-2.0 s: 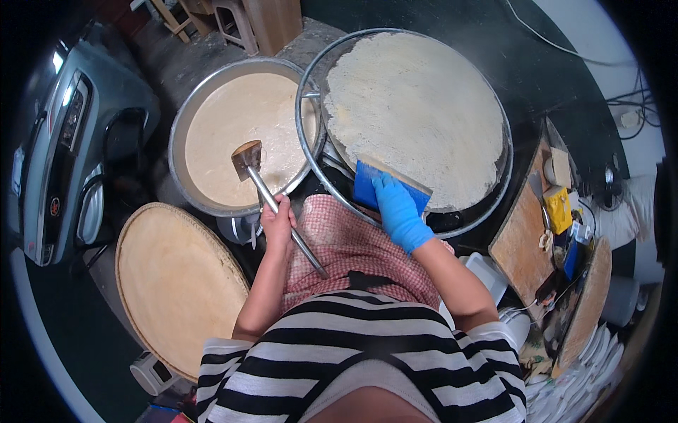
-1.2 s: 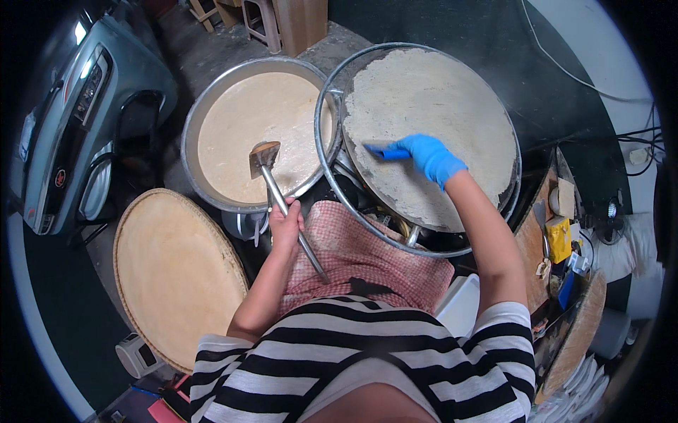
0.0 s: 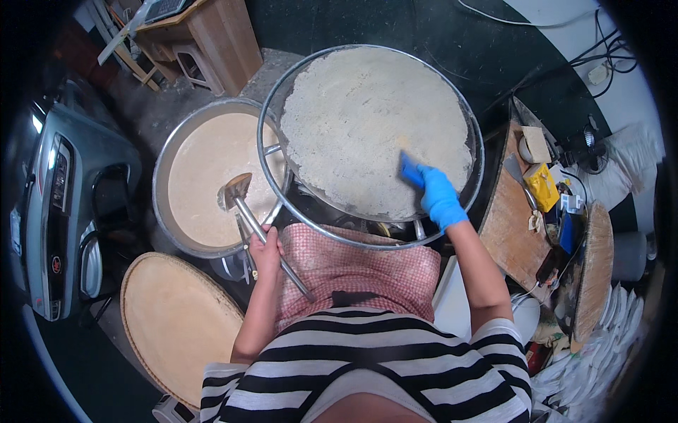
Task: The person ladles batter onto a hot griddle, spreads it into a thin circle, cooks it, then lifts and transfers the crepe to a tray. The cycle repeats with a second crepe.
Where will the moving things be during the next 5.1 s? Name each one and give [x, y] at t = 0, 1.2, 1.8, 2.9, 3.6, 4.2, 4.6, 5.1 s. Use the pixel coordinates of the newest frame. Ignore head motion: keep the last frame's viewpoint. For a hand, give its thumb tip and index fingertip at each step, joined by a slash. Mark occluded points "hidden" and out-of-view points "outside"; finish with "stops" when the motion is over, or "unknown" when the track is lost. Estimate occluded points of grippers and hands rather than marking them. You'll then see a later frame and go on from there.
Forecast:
blue plastic scraper: [411, 169] [412, 235] [451, 217] [457, 190] [349, 187] [327, 191] [402, 201] [426, 254]
wooden T-shaped spreader with metal handle: [254, 222] [267, 223] [256, 228] [254, 225] [241, 224] [243, 232] [250, 230] [429, 200]
left hand: [274, 227]/[269, 226] [282, 223]/[278, 220] [276, 227]/[271, 224] [278, 228]/[273, 225] [272, 229]/[268, 227] [266, 231]/[263, 228] [259, 226]/[268, 220] [417, 231]/[423, 224]
right hand: [427, 185]/[420, 166] [410, 243]/[405, 228] [460, 216]/[470, 206] [458, 194]/[465, 184] [358, 199]/[344, 184] [327, 202]/[326, 196] [404, 229]/[400, 211] [438, 270]/[430, 255]

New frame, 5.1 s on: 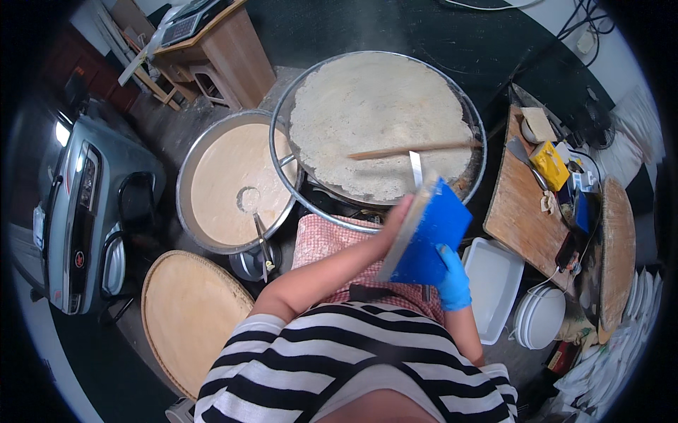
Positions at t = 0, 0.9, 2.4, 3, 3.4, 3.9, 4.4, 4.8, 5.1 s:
blue plastic scraper: [428, 233] [493, 296] [439, 212] [396, 113] [372, 137] [412, 183] [389, 220] [365, 221] [357, 210]
wooden T-shaped spreader with metal handle: [416, 169] [486, 284] [482, 277] stops
left hand: [418, 211]/[424, 205] [354, 248]/[358, 246] [375, 239]/[378, 242] [318, 240]/[320, 239] [317, 238]/[319, 240] [286, 193]/[282, 195] [345, 219]/[350, 223] [357, 240]/[360, 239] [329, 239]/[333, 237]
right hand: [441, 247]/[434, 234] [496, 300]/[488, 294] [442, 233]/[442, 216] [409, 127]/[404, 119] [378, 150]/[371, 138] [423, 194]/[420, 188] [402, 235]/[396, 223] [382, 232]/[377, 219] [383, 218]/[368, 204]

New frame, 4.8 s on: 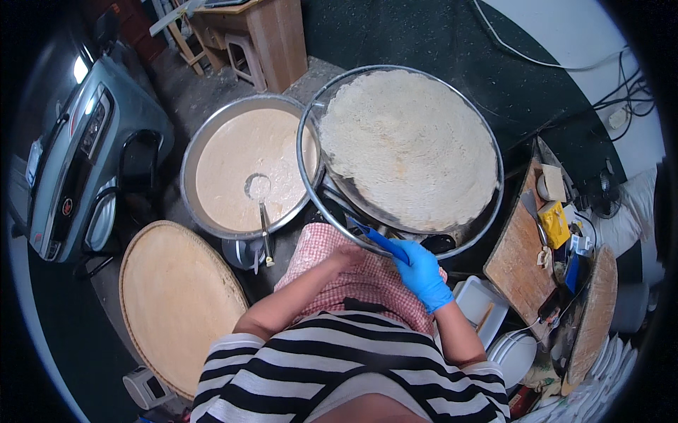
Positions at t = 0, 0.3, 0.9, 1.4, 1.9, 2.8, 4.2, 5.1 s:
blue plastic scraper: [381, 241] [375, 229] [354, 207] [341, 192] [332, 169] [328, 148] [364, 125] [371, 147]
large thin crepe: [408, 149] [408, 149] [407, 146] [407, 146] [407, 142] [415, 137] [430, 133] [420, 132]
left hand: [361, 254]/[364, 253] [334, 247]/[338, 246] [318, 202]/[322, 206] [350, 228]/[351, 232] [323, 203]/[329, 209] [342, 216]/[347, 224] [326, 247]/[334, 250] [313, 245]/[321, 247]
right hand: [396, 256]/[394, 242] [399, 242]/[388, 226] [371, 217]/[361, 204] [357, 204]/[350, 190] [352, 181]/[345, 170] [349, 160]/[345, 153] [380, 125]/[383, 124] [388, 144]/[394, 134]

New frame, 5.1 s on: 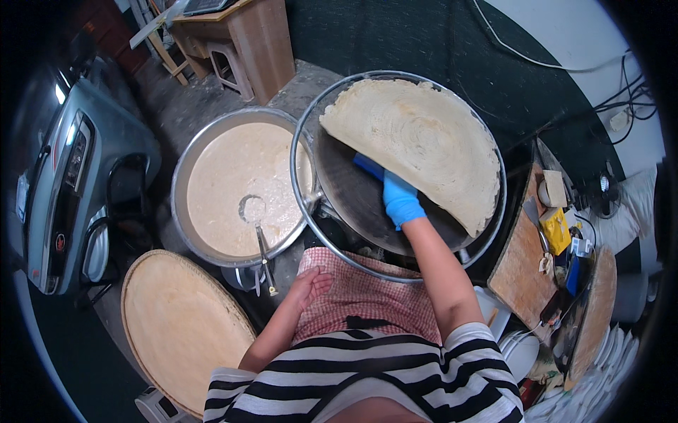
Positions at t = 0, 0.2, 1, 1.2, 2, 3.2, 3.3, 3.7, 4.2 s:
blue plastic scraper: [371, 166] [397, 150] [401, 234] [401, 258] [431, 294] [414, 287] [409, 287] [387, 269] [409, 269]
large thin crepe: [421, 144] [430, 135] [411, 155] [408, 162] [415, 163] [415, 163] [415, 163] [415, 163] [412, 154]
left hand: [315, 268]/[324, 269] [315, 268]/[324, 269] [325, 270]/[328, 267] [336, 268]/[333, 259] [325, 261]/[326, 261] [325, 260]/[326, 259] [326, 260]/[327, 260] [319, 231]/[310, 219] [369, 207]/[372, 202]
right hand: [389, 163]/[394, 150] [411, 151]/[413, 140] [424, 219]/[424, 206] [420, 268]/[417, 250] [436, 306]/[438, 294] [421, 299]/[413, 289] [416, 298]/[408, 289] [397, 272]/[390, 265] [427, 277]/[418, 267]

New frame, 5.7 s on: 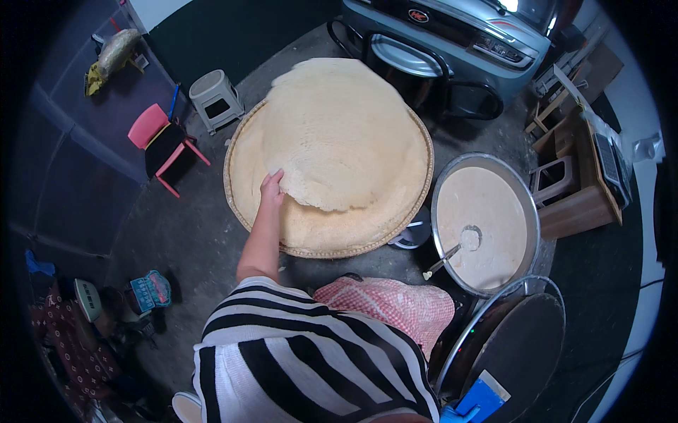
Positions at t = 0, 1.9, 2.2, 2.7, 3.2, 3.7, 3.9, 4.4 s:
blue plastic scraper: [482, 399] [455, 412] outside outside stops
large thin crepe: [334, 135] [337, 169] [350, 177] [386, 172] stops
left hand: [283, 170]/[281, 168] [281, 211]/[268, 204] [285, 231]/[279, 213] [354, 188]/[340, 175] [380, 205]/[372, 189] [400, 216]/[396, 205] [411, 216]/[409, 204] [420, 253]/[421, 238]
right hand: [467, 404]/[475, 400] [437, 415]/[451, 416] outside outside outside [344, 418]/[343, 415] outside/[335, 422] [334, 422]/[333, 422]

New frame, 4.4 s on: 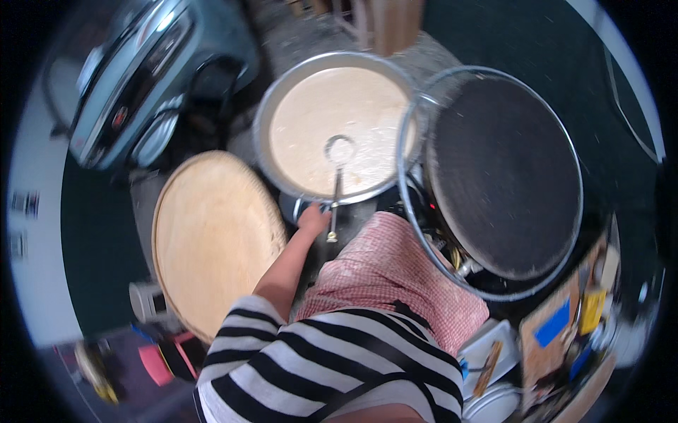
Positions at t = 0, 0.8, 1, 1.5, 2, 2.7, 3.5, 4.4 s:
wooden T-shaped spreader with metal handle: [480, 369] [481, 363] [481, 360] [480, 364] [482, 369] [487, 370] [486, 377] [542, 298]
metal ladle: [338, 178] [338, 178] [340, 176] [338, 168] [357, 172] [365, 174] [347, 169] [423, 135]
left hand: [329, 216]/[317, 205] [339, 193]/[327, 190] [350, 211]/[331, 202] [336, 206]/[333, 210] [347, 196]/[342, 200] [351, 195]/[359, 199] [326, 190]/[338, 194] [402, 170]/[408, 173]
right hand: [462, 361]/[459, 363] [466, 355]/[463, 358] [467, 352]/[465, 355] [465, 355]/[463, 358] [465, 361]/[462, 363] [469, 367]/[464, 368] [468, 372]/[458, 374] [522, 293]/[520, 290]

